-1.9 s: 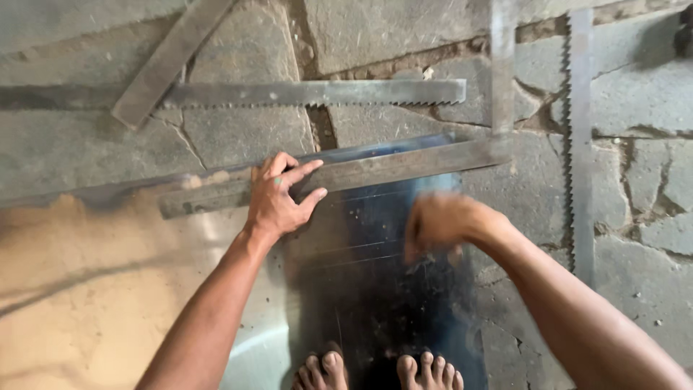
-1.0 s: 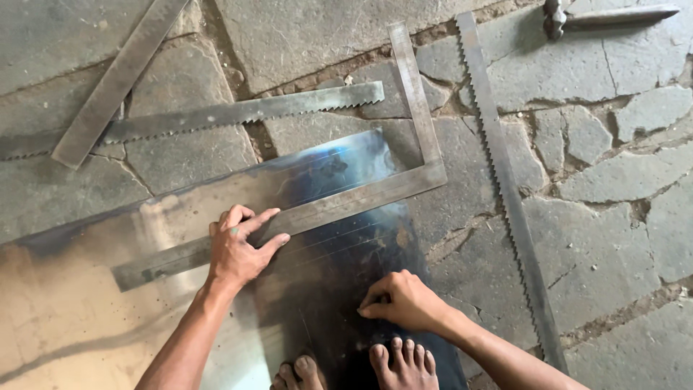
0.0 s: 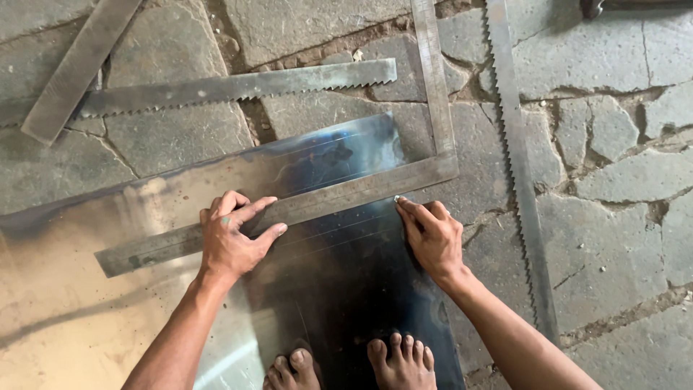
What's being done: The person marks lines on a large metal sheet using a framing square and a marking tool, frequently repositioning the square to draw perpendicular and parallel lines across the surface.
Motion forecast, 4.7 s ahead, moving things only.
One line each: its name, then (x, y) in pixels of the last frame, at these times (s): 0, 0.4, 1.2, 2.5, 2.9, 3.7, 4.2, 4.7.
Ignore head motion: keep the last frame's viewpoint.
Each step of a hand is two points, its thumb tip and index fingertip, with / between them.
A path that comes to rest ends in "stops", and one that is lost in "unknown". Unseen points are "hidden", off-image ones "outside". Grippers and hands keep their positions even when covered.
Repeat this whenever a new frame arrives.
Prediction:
steel L-shaped framing square: (309, 206) (312, 204) (312, 208) (288, 266) (236, 278) (230, 265) (229, 287) (229, 290)
small white marking tool: (397, 199) hidden hidden (441, 224) (383, 234) (380, 227) (382, 240) (384, 241)
left hand: (285, 228)/(274, 200) (285, 227)/(274, 199) (285, 232)/(275, 203) (265, 289)/(247, 253) (227, 301)/(197, 267) (225, 284)/(202, 258) (346, 221)/(327, 159) (354, 228)/(339, 170)
right hand: (400, 208)/(402, 197) (392, 248)/(395, 242) (380, 263)/(383, 253) (379, 261)/(384, 219) (335, 266)/(336, 231) (332, 255)/(333, 222) (336, 267)/(338, 238) (368, 186)/(361, 162)

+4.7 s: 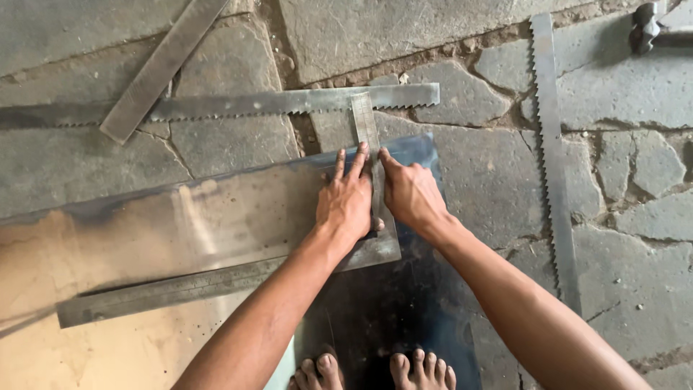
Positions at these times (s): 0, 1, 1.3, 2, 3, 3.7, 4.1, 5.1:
steel L-shaped framing square: (258, 274) (262, 273) (258, 271) (264, 270) (262, 292) (260, 282) (264, 280) (272, 280)
small white marking tool: (406, 237) (409, 239) (404, 236) (407, 239) hidden (406, 250) (421, 248) (421, 251)
left hand: (377, 224)/(365, 168) (244, 291)/(219, 265) (243, 289)/(221, 264) (248, 290)/(228, 263) (388, 243)/(372, 168) (247, 304)/(223, 270) (251, 298)/(227, 273) (254, 298)/(233, 272)
right hand: (393, 184)/(387, 161) (359, 266)/(361, 239) (359, 264)/(361, 235) (362, 264)/(365, 236) (400, 181)/(393, 155) (357, 278)/(361, 247) (373, 274)/(377, 244) (369, 275)/(372, 247)

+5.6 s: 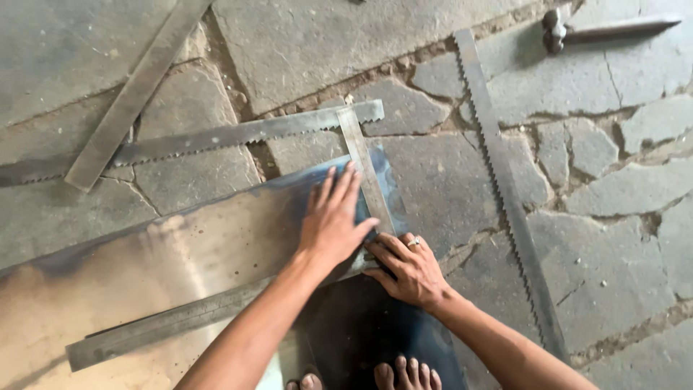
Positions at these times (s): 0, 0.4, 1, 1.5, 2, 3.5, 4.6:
steel L-shaped framing square: (258, 295) (268, 292) (259, 312) (317, 271) (347, 228) (360, 247) (465, 233)
small white marking tool: (415, 242) (416, 243) (419, 245) (471, 232) (501, 189) (474, 193) (407, 252)
left hand: (370, 227)/(351, 175) (388, 233)/(365, 165) (344, 260)/(326, 219) (256, 301)/(228, 274) (306, 264)/(282, 239) (312, 277)/(290, 242) (243, 217)/(207, 192)
right hand: (367, 271)/(368, 244) (405, 195)/(402, 173) (388, 252)/(379, 226) (416, 254)/(420, 226) (450, 216)/(450, 183) (438, 245)/(434, 208) (374, 289)/(379, 273)

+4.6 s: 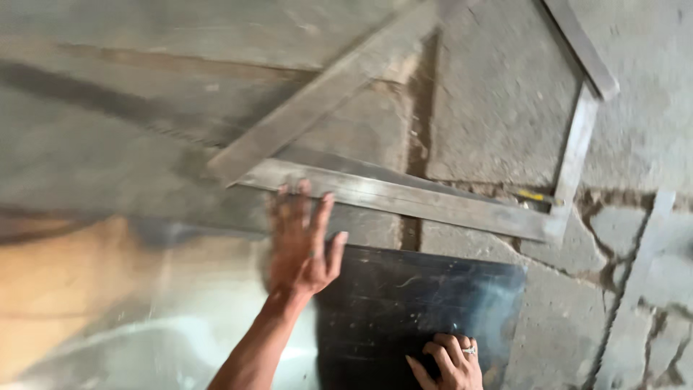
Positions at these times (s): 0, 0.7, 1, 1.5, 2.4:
small white marking tool: (470, 350) hidden hidden hidden outside
left hand: (345, 232)/(328, 191) outside outside outside/(295, 386) outside
right hand: (413, 358)/(428, 350) outside outside (430, 265)/(437, 255) (617, 260)/(630, 248)

